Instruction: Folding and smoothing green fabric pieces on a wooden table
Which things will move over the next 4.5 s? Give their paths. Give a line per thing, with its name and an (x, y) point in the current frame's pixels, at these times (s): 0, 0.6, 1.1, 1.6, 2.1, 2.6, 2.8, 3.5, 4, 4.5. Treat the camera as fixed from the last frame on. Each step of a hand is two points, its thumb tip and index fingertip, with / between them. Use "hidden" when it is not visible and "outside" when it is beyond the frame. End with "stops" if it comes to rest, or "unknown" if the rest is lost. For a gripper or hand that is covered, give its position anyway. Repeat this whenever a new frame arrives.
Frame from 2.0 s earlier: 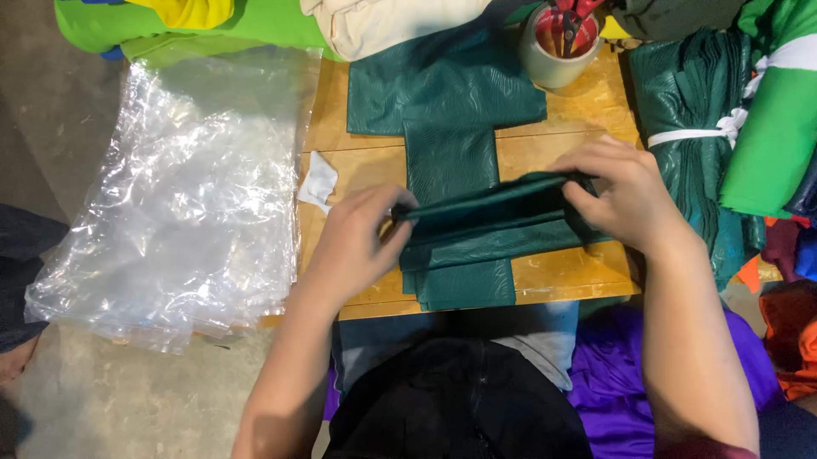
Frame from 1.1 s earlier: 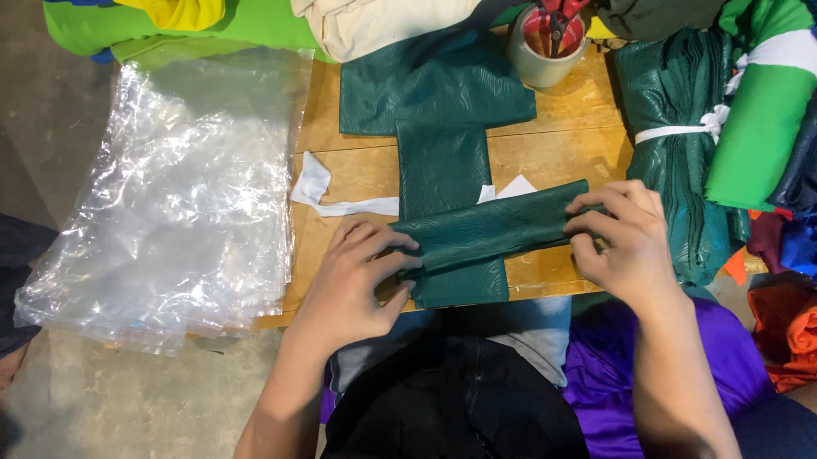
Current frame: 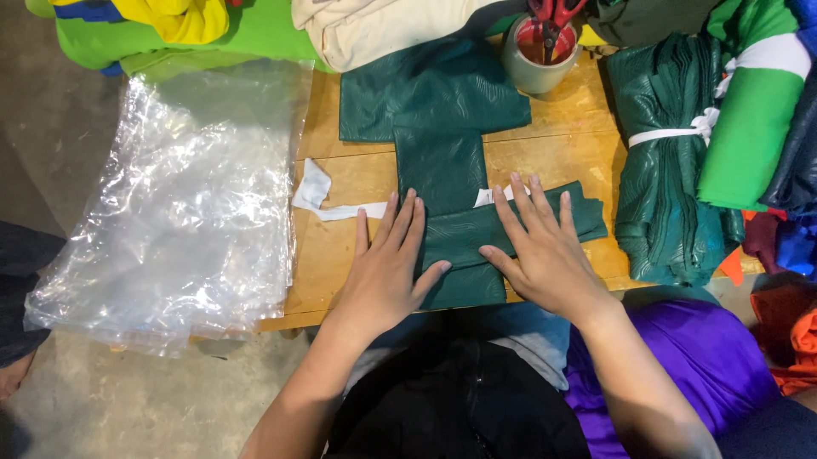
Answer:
dark green fabric piece: (479, 232) (484, 232) (475, 232) (477, 204) (486, 208) (481, 200) (480, 200) (480, 200) (483, 200) (489, 194)
left hand: (447, 263)/(422, 204) (423, 263)/(424, 261) (417, 206)/(413, 215) (400, 178)/(400, 178) (396, 198)/(402, 185) (441, 232)/(434, 217) (424, 206)/(425, 199) (434, 214)/(436, 215) (415, 195)/(414, 189) (412, 159)/(420, 156)
right hand: (480, 248)/(492, 189) (538, 240)/(534, 238) (537, 218)/(535, 206) (517, 151)/(512, 141) (555, 156)/(546, 147) (534, 217)/(526, 191) (532, 179)/(529, 159) (524, 201)/(522, 191) (534, 158)/(533, 153) (553, 131)/(546, 123)

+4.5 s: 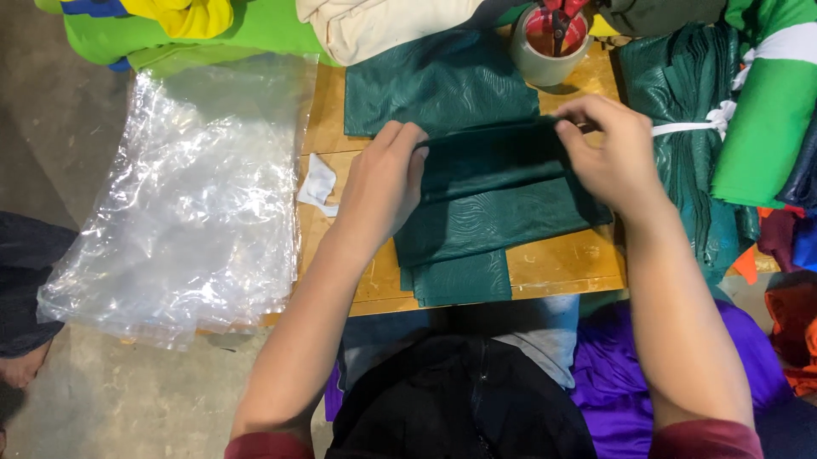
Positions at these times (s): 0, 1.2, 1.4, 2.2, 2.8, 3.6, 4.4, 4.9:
dark green fabric piece: (495, 189) (498, 190) (491, 188) (488, 190) (487, 195) (485, 208) (478, 191) (481, 183)
left hand: (417, 153)/(425, 149) (438, 211)/(441, 202) (445, 241)/(442, 249) (437, 239)/(441, 231) (406, 197)/(399, 168) (405, 222)/(404, 219) (389, 165)/(391, 150) (425, 216)/(420, 194)
right hand: (561, 124)/(554, 116) (603, 155)/(588, 150) (596, 205)/(583, 204) (600, 209)/(587, 210) (571, 162)/(555, 139) (567, 175)/(560, 174) (542, 140)/(540, 131) (546, 188)/(541, 170)

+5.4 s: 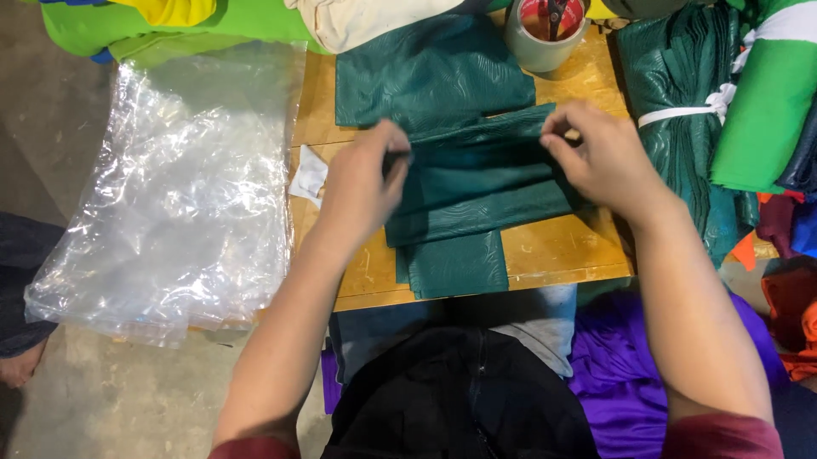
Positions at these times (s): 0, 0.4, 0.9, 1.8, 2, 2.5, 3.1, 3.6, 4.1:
dark green fabric piece: (479, 176) (479, 139) (480, 132) (478, 166) (479, 168) (480, 176) (475, 169) (479, 177) (480, 178)
left hand: (400, 164)/(406, 151) (376, 56)/(380, 44) (373, 14)/(372, 21) (402, 219)/(402, 215) (405, 228)/(406, 223) (399, 157)/(408, 147) (402, 144)/(399, 130) (398, 203)/(414, 196) (395, 213)/(408, 202)
right hand: (546, 141)/(547, 133) (558, 20)/(546, 12) outside/(564, 21) (560, 182)/(549, 175) (565, 192)/(552, 189) (566, 152)/(545, 146) (525, 118)/(517, 108) (570, 177)/(555, 168) (568, 187)/(557, 177)

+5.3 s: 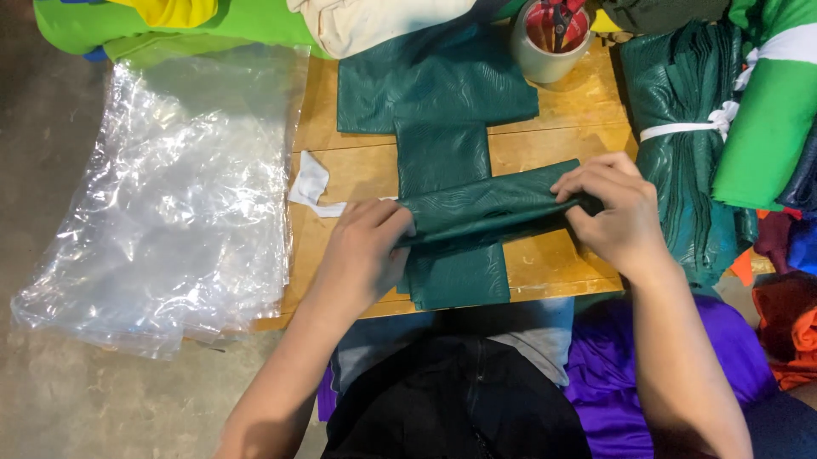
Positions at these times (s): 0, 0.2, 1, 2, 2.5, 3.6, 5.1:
dark green fabric piece: (488, 208) (487, 209) (472, 163) (480, 198) (489, 197) (485, 212) (448, 216)
left hand: (386, 250)/(402, 239) (393, 255)/(406, 240) (395, 137)/(401, 128) (402, 238)/(414, 237) (474, 223)/(472, 173) (453, 256)/(447, 249) (436, 106)/(439, 86)
right hand: (571, 199)/(561, 200) (568, 207)/(558, 205) (523, 120)/(516, 105) (555, 207)/(545, 211) (475, 204)/(466, 158) (523, 230)/(517, 240) (456, 274)/(488, 200)

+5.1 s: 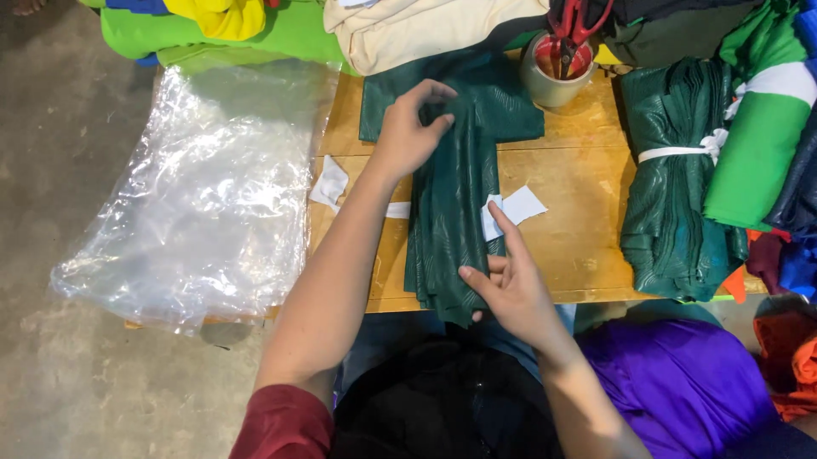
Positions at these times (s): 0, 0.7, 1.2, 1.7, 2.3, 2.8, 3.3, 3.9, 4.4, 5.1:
white cloth strip: (511, 210) (505, 210) (527, 205) (510, 202) stops
left hand: (451, 118)/(454, 99) (430, 155)/(431, 148) (432, 213)/(431, 185) (405, 230)/(412, 221) (485, 294)/(491, 250) (503, 287)/(502, 270) (517, 319)/(526, 255) (408, 213)/(411, 201) (456, 102)/(441, 128) (458, 109)/(456, 95)
right hand: (462, 270)/(495, 204) (516, 225)/(513, 205) (579, 195)/(584, 195) (502, 185)/(493, 157) (400, 195)/(382, 142) (423, 158)/(417, 116) (416, 184)/(401, 137) (438, 161)/(428, 126) (483, 94)/(501, 144) (464, 120)/(452, 76)

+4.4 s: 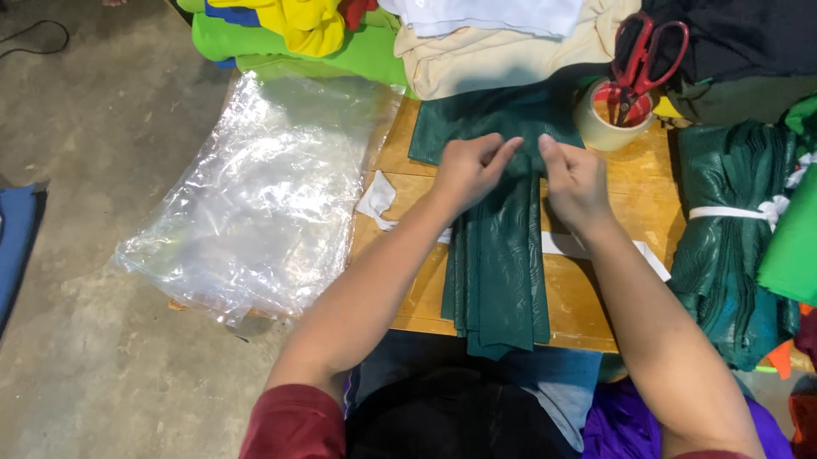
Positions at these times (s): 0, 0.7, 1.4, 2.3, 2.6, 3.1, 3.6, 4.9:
wide dark green fabric piece: (498, 119) (498, 119) (505, 122) (502, 122) (500, 121) (516, 125) (509, 124) (523, 114)
left hand: (516, 143)/(496, 165) (517, 150)/(518, 137) (452, 135)/(422, 107) (472, 136)/(433, 107) (463, 131)/(433, 101) (467, 130)/(448, 105) (464, 112)/(453, 78) (523, 184)/(502, 111)
right hand: (542, 138)/(554, 187) (525, 162)/(518, 119) (553, 154)/(576, 116) (524, 157)/(531, 140) (527, 157)/(540, 135) (490, 188)/(498, 152) (487, 181)/(501, 155) (554, 128)/(537, 124)

